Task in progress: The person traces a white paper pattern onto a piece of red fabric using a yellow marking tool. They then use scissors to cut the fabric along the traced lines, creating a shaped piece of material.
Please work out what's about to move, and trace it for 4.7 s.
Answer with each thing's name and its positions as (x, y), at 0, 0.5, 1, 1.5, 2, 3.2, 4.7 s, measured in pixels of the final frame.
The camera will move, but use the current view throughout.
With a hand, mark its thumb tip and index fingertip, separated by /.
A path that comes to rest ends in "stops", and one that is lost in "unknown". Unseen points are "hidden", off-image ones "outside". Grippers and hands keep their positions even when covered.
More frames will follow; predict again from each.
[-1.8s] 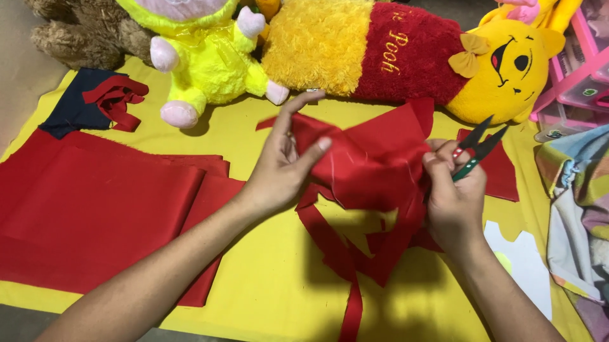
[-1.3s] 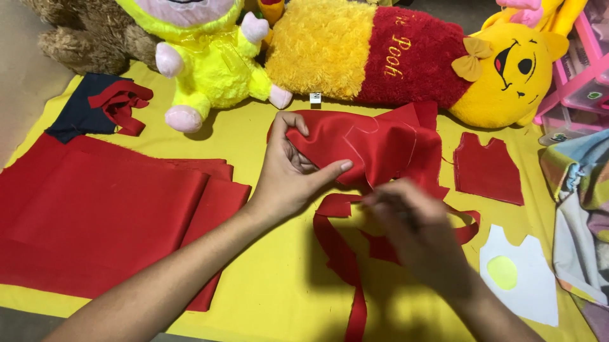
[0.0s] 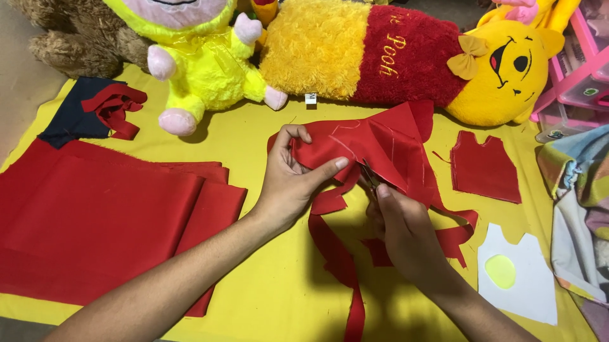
left hand: (343, 161)/(309, 146) (349, 169)/(313, 151) (350, 167)/(313, 149) (350, 166)/(313, 149) (353, 171)/(315, 149) (355, 177)/(319, 150) (360, 188)/(329, 159)
right hand: (384, 187)/(384, 224) (376, 189)/(363, 211) (378, 184)/(377, 219) (378, 184)/(386, 222) (378, 186)/(395, 223) (379, 190)/(397, 228) (380, 191)/(398, 229)

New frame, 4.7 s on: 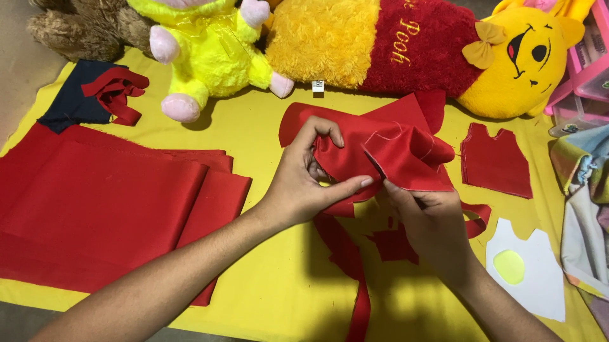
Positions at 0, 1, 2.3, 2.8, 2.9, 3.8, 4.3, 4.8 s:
red fabric piece with traced outline: (376, 149) (377, 148) (359, 137) (372, 134) (376, 136) (362, 183) (331, 208) (318, 216)
red and green thread snips: (380, 172) (383, 173) (410, 157) (448, 155) (455, 152) (446, 126) (440, 149) (428, 153)
left hand: (370, 179)/(338, 148) (372, 183)/(343, 150) (326, 141)/(302, 82) (346, 151)/(356, 152) (342, 163)/(351, 165) (363, 302)/(304, 258) (380, 141)/(389, 147) (364, 173)/(343, 173)
right hand: (388, 183)/(405, 222) (388, 182)/(416, 222) (418, 159)/(399, 175) (471, 150)/(438, 164) (477, 146)/(444, 164) (408, 138)/(435, 139) (403, 166)/(424, 166) (392, 171)/(411, 170)

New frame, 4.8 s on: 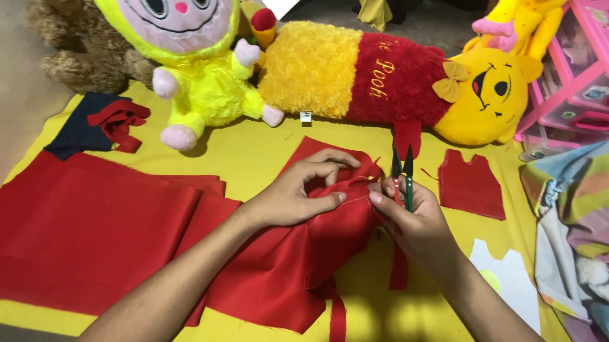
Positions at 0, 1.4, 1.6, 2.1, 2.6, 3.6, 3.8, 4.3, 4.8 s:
red and green thread snips: (402, 179) (405, 179) (418, 177) (424, 183) (386, 191) (383, 199) (384, 197) (381, 199) (380, 199)
left hand: (344, 197)/(325, 197) (337, 180)/(339, 177) (346, 189)/(354, 180) (340, 189)/(355, 184) (342, 176)/(331, 173) (344, 186)/(343, 179) (339, 179)/(342, 170) (345, 193)/(344, 173) (345, 190)/(345, 168)
right hand: (371, 195)/(388, 195) (370, 194)/(383, 190) (375, 197)/(399, 186) (384, 195)/(401, 193) (371, 195)/(365, 195) (378, 195)/(363, 179) (381, 194)/(369, 179) (378, 199)/(364, 185) (369, 201)/(365, 183)

